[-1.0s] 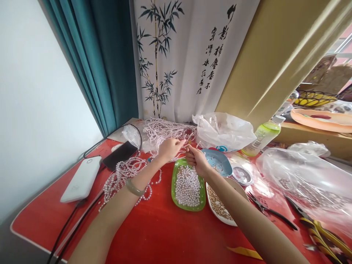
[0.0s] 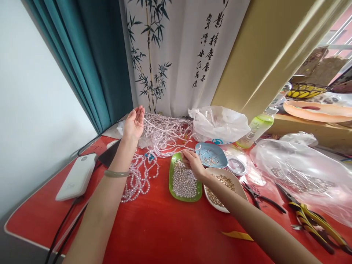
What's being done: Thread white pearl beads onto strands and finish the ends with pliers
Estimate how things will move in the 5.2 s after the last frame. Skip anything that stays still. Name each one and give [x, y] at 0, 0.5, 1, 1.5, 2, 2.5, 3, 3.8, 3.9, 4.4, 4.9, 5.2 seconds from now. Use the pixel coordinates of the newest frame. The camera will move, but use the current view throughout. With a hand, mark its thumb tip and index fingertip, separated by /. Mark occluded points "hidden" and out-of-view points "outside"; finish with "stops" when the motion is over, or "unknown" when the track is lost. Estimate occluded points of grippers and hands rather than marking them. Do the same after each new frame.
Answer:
pearl bead strand: [156, 128] [141, 118] [146, 119] [152, 134] [161, 145] [163, 142] [173, 126] [172, 132] [173, 132] [169, 133] [177, 131] [189, 136]
left hand: [135, 110]/[137, 107] [117, 108]/[118, 105] [128, 101]/[130, 105] [150, 118]/[150, 127] [158, 145]/[159, 151] [155, 152]/[159, 156] [169, 146]/[171, 147] [167, 135]/[172, 134] [166, 136]/[172, 134] [168, 135]/[169, 132] [169, 134]/[167, 140] [182, 133]/[185, 136]
right hand: [182, 149]/[184, 158] [186, 158]/[189, 166] [184, 169]/[181, 173] [180, 146]/[174, 148] [174, 138]/[170, 141] unknown

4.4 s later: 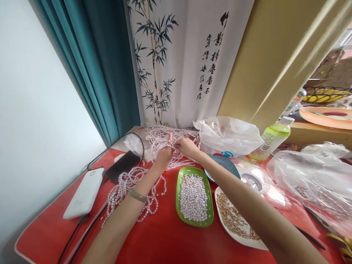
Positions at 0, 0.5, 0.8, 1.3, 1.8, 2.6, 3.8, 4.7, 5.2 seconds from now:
pearl bead strand: [174, 147] [182, 145] [194, 152] [204, 161] [199, 159] [193, 160] [195, 159] [209, 160] [201, 158]
left hand: [174, 149]/[175, 145] [174, 148]/[172, 155] [187, 148]/[190, 150] [197, 145]/[199, 146] [191, 140]/[192, 141] [191, 139]/[192, 141] [195, 143]/[194, 142] [187, 149]/[187, 149] [184, 147]/[184, 146]
right hand: [178, 147]/[175, 149] [235, 102]/[234, 102] [236, 137]/[238, 142] [228, 185]/[234, 196] [221, 182]/[223, 193] [197, 184]/[194, 187] [201, 177]/[196, 184] [266, 149]/[265, 152] [232, 182]/[242, 193]

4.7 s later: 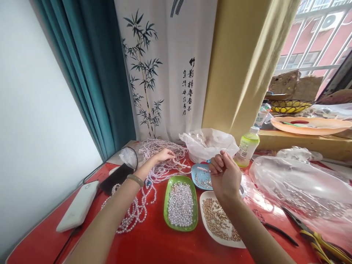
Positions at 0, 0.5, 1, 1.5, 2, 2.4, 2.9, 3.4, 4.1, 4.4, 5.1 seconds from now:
pearl bead strand: [190, 166] [184, 165] [179, 169] [182, 174] [200, 176] [209, 187] [230, 196] [219, 182] [178, 167] [178, 169] [177, 175]
left hand: [175, 158]/[176, 158] [172, 157]/[173, 156] [181, 156]/[181, 158] [184, 160]/[184, 160] [179, 158]/[180, 159] [189, 163]/[189, 164] [198, 168]/[201, 169] [184, 154]/[187, 152] [171, 141]/[173, 142] [178, 143]/[179, 147] [181, 147]/[183, 153]
right hand: [221, 152]/[222, 155] [203, 182]/[210, 190] [185, 189]/[191, 202] [197, 179]/[197, 181] [223, 163]/[225, 163] [239, 178]/[244, 178] [272, 196]/[272, 196] [277, 206]/[273, 206] [194, 194]/[190, 198] [188, 198]/[181, 187] [183, 139]/[183, 139]

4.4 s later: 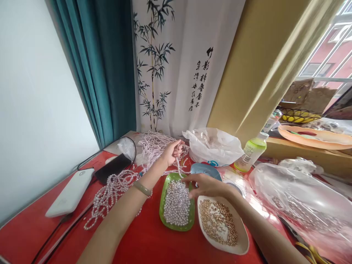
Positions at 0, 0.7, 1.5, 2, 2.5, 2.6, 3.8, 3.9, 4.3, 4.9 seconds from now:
pearl bead strand: [179, 167] [177, 172] [178, 167] [176, 172] [171, 170] [171, 170] [174, 168] stops
left hand: [182, 140]/[183, 144] [185, 144]/[186, 151] [183, 143]/[184, 150] [180, 144]/[180, 150] [179, 141]/[181, 146] [178, 140]/[180, 145] stops
right hand: [188, 199]/[181, 186] [187, 136]/[187, 137] [186, 130]/[183, 135] [192, 183]/[200, 190] [184, 185]/[184, 188] [181, 185]/[181, 188] [189, 176]/[191, 179] [190, 174]/[191, 177] [191, 170]/[192, 170] [194, 169]/[194, 170]

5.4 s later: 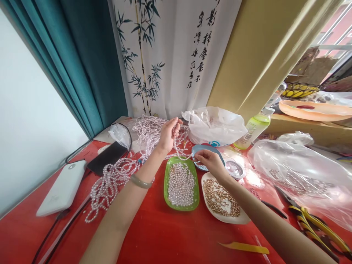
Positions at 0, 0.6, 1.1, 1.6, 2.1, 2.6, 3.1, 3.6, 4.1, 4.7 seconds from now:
pearl bead strand: [179, 155] [177, 152] [180, 152] [183, 153] [183, 159] [184, 157] [183, 153] [184, 152] [183, 154] [187, 152]
left hand: [178, 118]/[182, 124] [181, 120]/[185, 128] [187, 122]/[189, 130] [186, 127]/[187, 135] [185, 131]/[186, 140] [189, 130]/[189, 135] [185, 134]/[185, 143] [185, 137]/[184, 146] [183, 143]/[182, 151] [188, 145]/[190, 151]
right hand: [194, 155]/[196, 158] [194, 151]/[194, 149] [190, 112]/[187, 117] [196, 96]/[193, 99] [202, 89]/[197, 93] [191, 127]/[183, 129] [194, 116]/[190, 124] [197, 107]/[196, 114] [197, 114]/[186, 120] [194, 133]/[193, 140]

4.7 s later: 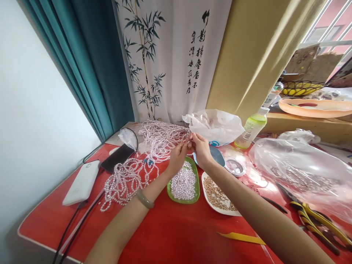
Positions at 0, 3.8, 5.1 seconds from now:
left hand: [187, 144]/[189, 150] [201, 187]/[201, 187] [179, 138]/[179, 141]

